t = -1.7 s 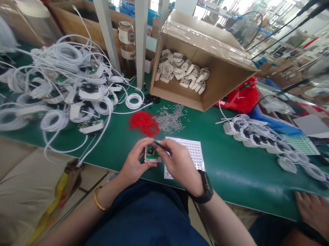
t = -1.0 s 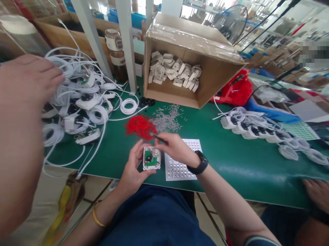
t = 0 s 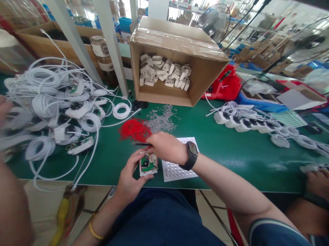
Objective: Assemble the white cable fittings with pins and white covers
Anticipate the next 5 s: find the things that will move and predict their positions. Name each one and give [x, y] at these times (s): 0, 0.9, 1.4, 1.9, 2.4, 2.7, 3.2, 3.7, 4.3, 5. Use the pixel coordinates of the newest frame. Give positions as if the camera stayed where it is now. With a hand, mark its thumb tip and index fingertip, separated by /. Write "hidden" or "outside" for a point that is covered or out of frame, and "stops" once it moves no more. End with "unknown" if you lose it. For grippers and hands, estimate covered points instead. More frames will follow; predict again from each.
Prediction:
white cable fitting with green circuit board: [148, 164] [142, 161] [143, 158] [145, 158] [145, 158] [144, 157] [144, 156] [146, 158] [158, 184] [143, 165]
black tweezers: [142, 143] [151, 152] [155, 156] [142, 110] [161, 124] [152, 159] [138, 165] [157, 157] [191, 170] [189, 171]
left hand: [151, 175]/[144, 156] [136, 153]/[140, 149] [143, 168]/[136, 146] [142, 165]/[140, 148] [143, 166]/[140, 148] [143, 166]/[140, 148] [144, 166]/[142, 149] [149, 166]/[143, 150] [155, 197]/[166, 176] [146, 174]/[143, 156]

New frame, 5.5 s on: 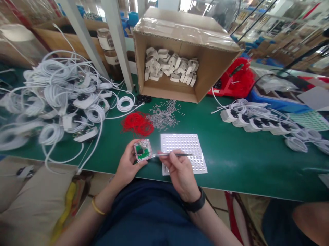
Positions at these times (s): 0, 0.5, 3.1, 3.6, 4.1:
black tweezers: [174, 155] [167, 152] hidden [218, 118] hidden
white plastic cover: hidden hidden [172, 88] [212, 124] [217, 133]
right hand: [172, 154]/[173, 155] [159, 150]/[160, 151] [171, 87]/[174, 82] [211, 126]/[215, 122] [215, 132]/[221, 128]

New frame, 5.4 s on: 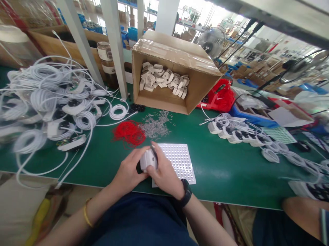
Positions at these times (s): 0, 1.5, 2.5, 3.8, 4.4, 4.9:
white cable fitting with green circuit board: [144, 163] [150, 147] [144, 153] stops
black tweezers: [154, 152] [161, 150] [170, 126] [159, 143] [160, 145] [164, 140]
left hand: [148, 168]/[148, 150] [119, 116]/[114, 119] [166, 125]/[165, 124] [131, 141]/[127, 140] [125, 139]/[124, 136] [128, 140]/[130, 136]
right hand: [148, 165]/[151, 148] [161, 155]/[152, 148] [173, 131]/[171, 132] [155, 145]/[151, 145] [156, 146]/[153, 147] [160, 143]/[156, 141]

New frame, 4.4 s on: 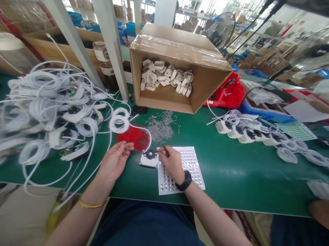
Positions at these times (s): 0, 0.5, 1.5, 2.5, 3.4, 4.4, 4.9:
white cable fitting with green circuit board: [150, 159] [150, 159] [150, 159] [150, 159] [143, 160] [144, 160] [146, 166]
black tweezers: [166, 150] [168, 144] [161, 170] [154, 175] [147, 164] [147, 162] [155, 170]
white plastic cover: [149, 164] [149, 164] [149, 164] [149, 164] [142, 166] [142, 166] [143, 174]
left hand: [128, 146]/[127, 143] [130, 147]/[132, 143] [139, 159]/[139, 156] [124, 164]/[123, 160] [133, 169]/[134, 169] [117, 131]/[115, 126] unknown
right hand: [160, 152]/[158, 152] [165, 147]/[161, 146] [159, 169]/[156, 170] [158, 173]/[152, 172] [147, 169]/[148, 150] [148, 169]/[147, 150] [144, 182]/[149, 156]

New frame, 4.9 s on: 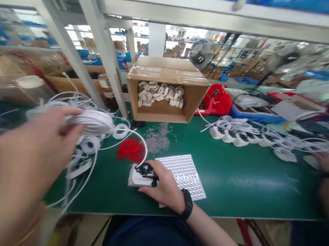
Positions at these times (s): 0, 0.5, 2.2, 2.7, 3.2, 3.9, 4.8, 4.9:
white cable fitting with green circuit board: [141, 175] [228, 137] hidden hidden hidden hidden hidden hidden
white cable fitting with green circuit board: hidden hidden [68, 170] [85, 206] [137, 184] stops
black tweezers: [150, 177] hidden [181, 178] [160, 179] [155, 174] [150, 170] [148, 173] [148, 170]
white plastic cover: [139, 182] [214, 141] hidden hidden hidden hidden hidden hidden
right hand: [140, 190]/[144, 165] [211, 145]/[220, 137] [175, 180]/[175, 174] [150, 183]/[146, 178] unknown

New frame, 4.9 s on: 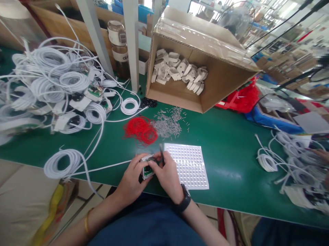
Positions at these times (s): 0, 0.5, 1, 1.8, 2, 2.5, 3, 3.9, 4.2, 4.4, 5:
white cable fitting with green circuit board: [149, 167] [150, 164] [151, 165] [152, 158] [160, 159] [161, 158] [154, 164] [155, 166] stops
black tweezers: [162, 156] [166, 123] [172, 103] [219, 137] [201, 131] [218, 138] [156, 160] [166, 148] [165, 145] [152, 147] [148, 144]
left hand: [149, 174]/[150, 163] [150, 172]/[151, 153] [150, 172]/[147, 152] [157, 165]/[147, 146] [164, 169]/[156, 149] [163, 169]/[157, 147] [161, 172]/[159, 151] [158, 178]/[156, 156] [158, 178]/[146, 150] [157, 178]/[148, 152] [156, 178]/[152, 158]
right hand: [152, 160]/[154, 157] [158, 130]/[155, 127] [160, 112]/[161, 114] [212, 141]/[211, 139] [200, 141]/[201, 139] [218, 142]/[218, 142] [156, 163]/[154, 166] [162, 153]/[162, 156] [160, 153]/[159, 154] [154, 152]/[151, 154] [151, 151]/[157, 151]

